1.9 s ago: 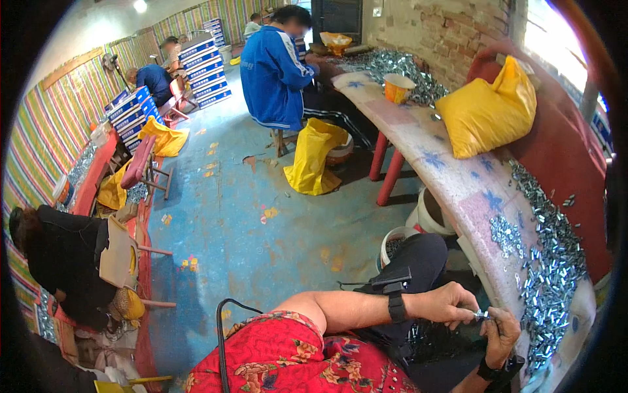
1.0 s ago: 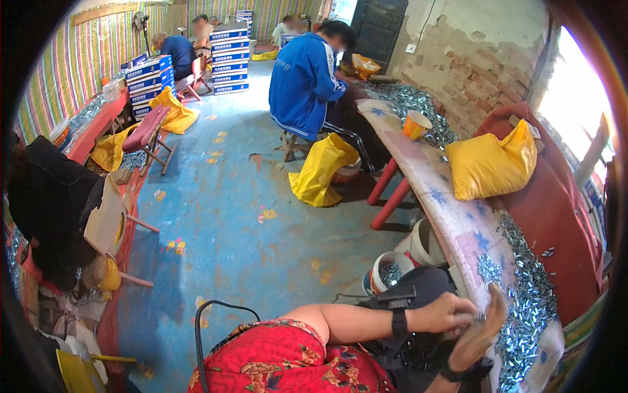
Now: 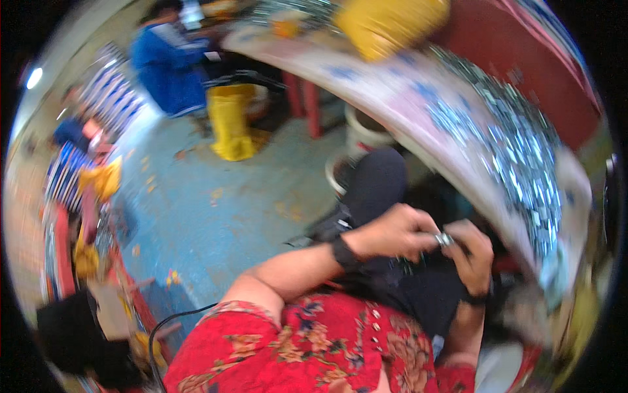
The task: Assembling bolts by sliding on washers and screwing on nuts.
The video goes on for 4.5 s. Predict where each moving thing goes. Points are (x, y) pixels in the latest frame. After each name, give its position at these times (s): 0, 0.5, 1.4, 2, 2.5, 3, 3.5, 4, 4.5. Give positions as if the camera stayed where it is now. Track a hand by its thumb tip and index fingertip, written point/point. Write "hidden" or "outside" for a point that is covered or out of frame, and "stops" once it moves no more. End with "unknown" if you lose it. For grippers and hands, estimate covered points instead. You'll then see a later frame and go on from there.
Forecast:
steel sleeve: hidden hidden (495, 180) (458, 166) (456, 171) (458, 163) (457, 159) (454, 159) (439, 146)
threaded steel bolt: hidden hidden hidden hidden hidden (510, 165) (481, 163) (458, 162) (437, 142)
left hand: (436, 241)/(437, 242) (434, 241)/(435, 240) (467, 175)/(471, 176) (458, 157)/(460, 166) (456, 163)/(459, 171) (460, 166)/(462, 164) (455, 151)/(462, 156) (448, 150)/(454, 157) (437, 139)/(443, 141)
right hand: (447, 244)/(448, 232) (442, 243)/(449, 244) (494, 186)/(498, 184) (506, 174)/(515, 171) (519, 179)/(519, 173) (514, 168)/(518, 158) (488, 166)/(494, 156) (458, 172)/(465, 162) (465, 157)/(468, 147)

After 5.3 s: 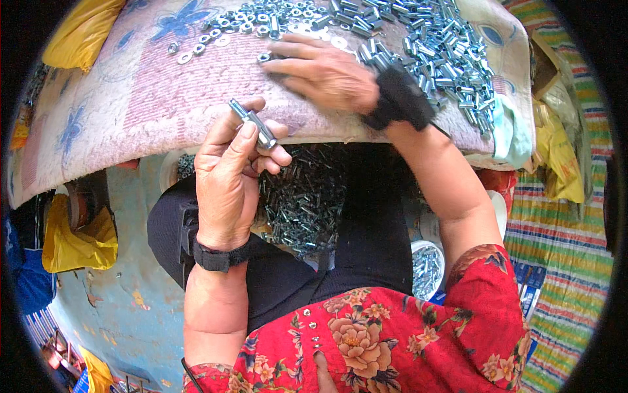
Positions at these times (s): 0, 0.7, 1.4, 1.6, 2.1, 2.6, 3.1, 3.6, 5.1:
steel sleeve: (259, 130) (288, 139) (303, 148) (303, 146) (309, 140) (340, 129) (339, 130) (305, 115) (289, 109)
threaded steel bolt: (253, 124) (285, 132) (301, 139) (302, 138) (307, 131) (342, 121) (342, 125) (307, 103) (292, 101)
flat steel washer: hidden hidden hidden hidden (364, 43) (344, 105) (345, 116) (305, 108) (291, 103)
steel hex nut: hidden (347, 74) (347, 74) (347, 74) (347, 74) (347, 74) (347, 74) (347, 74) (294, 93)
left hand: (246, 126)/(259, 103) (283, 133)/(294, 115) (301, 141)/(309, 122) (301, 141)/(309, 123) (310, 138)/(318, 126) (340, 142)/(345, 126) (339, 143)/(344, 127) (309, 127)/(310, 114) (296, 123)/(301, 107)
right hand: (285, 84)/(266, 66) (369, 60)/(363, 48) (365, 47)/(362, 38) (361, 56)/(357, 45) (367, 43)/(363, 44) (356, 104)/(352, 95) (352, 119)/(349, 107) (338, 84)/(346, 80) (264, 350)/(230, 328)

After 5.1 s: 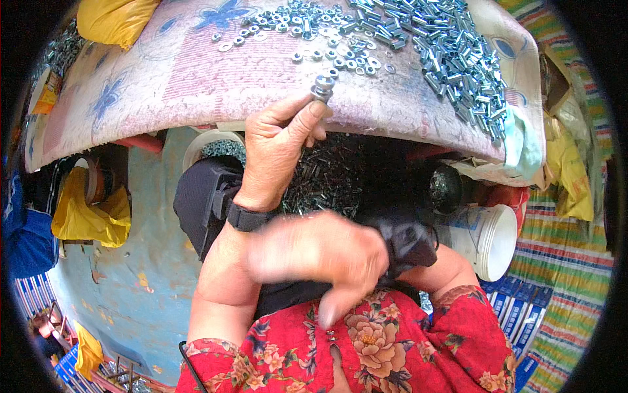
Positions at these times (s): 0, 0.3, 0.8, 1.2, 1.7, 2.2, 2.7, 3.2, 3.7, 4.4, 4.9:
steel sleeve: (320, 96) (344, 119) hidden hidden hidden hidden hidden hidden hidden hidden hidden
threaded steel bolt: (323, 89) (350, 113) (365, 167) hidden hidden hidden hidden hidden hidden hidden hidden
flat steel washer: (322, 91) (346, 116) hidden hidden hidden hidden hidden hidden hidden hidden hidden
steel hex nut: (325, 83) (351, 107) hidden hidden hidden hidden hidden hidden hidden hidden hidden
left hand: (325, 108)/(330, 96) (339, 130)/(345, 117) (354, 165)/(355, 143) (348, 156)/(348, 140) (348, 160)/(347, 144) (346, 160)/(346, 143) (347, 163)/(347, 149) (346, 161)/(348, 145) (347, 161)/(348, 145) (347, 100)/(351, 97) (331, 62)/(361, 73)
right hand: (271, 311)/(242, 279) (367, 119)/(362, 97) (408, 92)/(418, 103) (430, 48)/(430, 42) (454, 58)/(450, 52) (450, 60)/(444, 56) (453, 47)/(450, 40) (448, 55)/(448, 41) (441, 52)/(437, 49) (457, 30)/(461, 23) (365, 68)/(374, 42)

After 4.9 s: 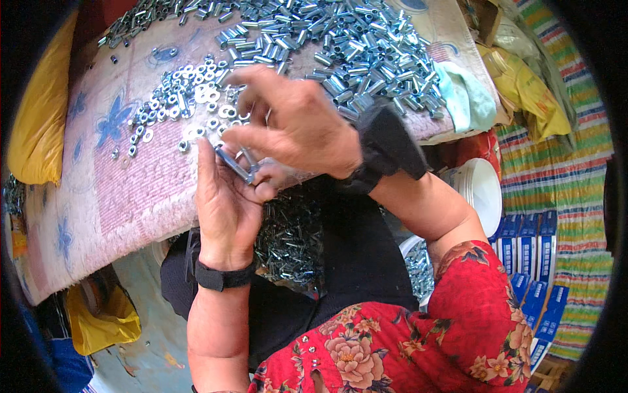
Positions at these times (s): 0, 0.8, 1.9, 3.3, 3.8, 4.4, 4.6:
bunch of steel bolts: (237, 162) (214, 164) (227, 177) (228, 167) stops
left hand: (207, 140)/(243, 132) (222, 145)/(228, 180) (224, 147)/(237, 184) (224, 148)/(240, 136) stops
right hand: (237, 133)/(236, 96) (355, 79)/(349, 61) (339, 29)/(337, 26) (376, 42)/(371, 30) (325, 103)/(309, 87) (359, 54)/(351, 47) (359, 62)/(351, 53)

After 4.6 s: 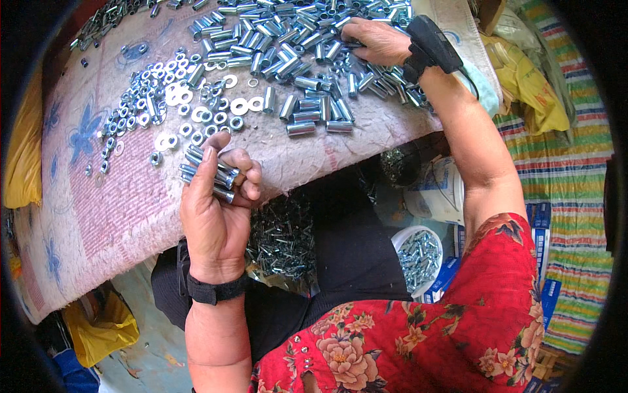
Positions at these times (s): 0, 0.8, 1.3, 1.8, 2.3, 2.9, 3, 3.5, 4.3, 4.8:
bunch of steel bolts: (209, 174) (216, 172) (202, 178) (198, 183) (201, 181) (199, 182) (204, 179) (211, 180) (216, 173) (209, 172)
left hand: (205, 153)/(225, 137) (209, 146)/(231, 130) (200, 155)/(213, 154) (206, 155)/(213, 165) (204, 153)/(218, 166) (209, 156)/(219, 167) (219, 151)/(228, 154) (206, 153)/(223, 155) (216, 149)/(229, 139) (230, 156)/(228, 144)
right hand: (354, 48)/(345, 38) (254, 144)/(260, 130) (328, 103)/(308, 75) (310, 5)/outside (332, 68)/(317, 54) (335, 10)/(337, 2) (350, 7)/(351, 2) (290, 25)/(288, 16) (314, 16)/(303, 14) (268, 10)/outside

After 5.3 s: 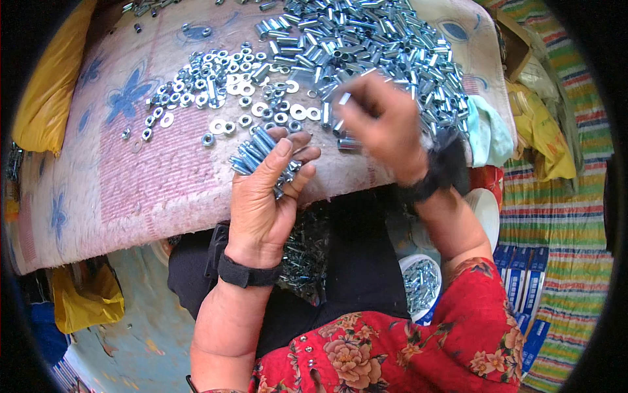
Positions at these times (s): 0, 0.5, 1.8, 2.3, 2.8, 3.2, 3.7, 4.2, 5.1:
bunch of steel bolts: (264, 161) (265, 166) (275, 163) (270, 161) (275, 162) (262, 166) (259, 168) (258, 171) (321, 257)
left hand: (287, 145)/(282, 134) (281, 149)/(280, 142) (298, 152)/(292, 141) (294, 149)/(289, 137) (292, 147)/(291, 135) (280, 149)/(274, 136) (273, 154)/(270, 144) (280, 161)/(275, 146) (346, 266)/(340, 258)
right hand: (340, 102)/(341, 92) (336, 32)/(337, 29) (328, 31)/(340, 26) (360, 33)/(363, 41) (395, 31)/(396, 28) (342, 63)/(347, 47) (374, 36)/(378, 33) (363, 37)/(369, 34) (387, 159)/(390, 147)

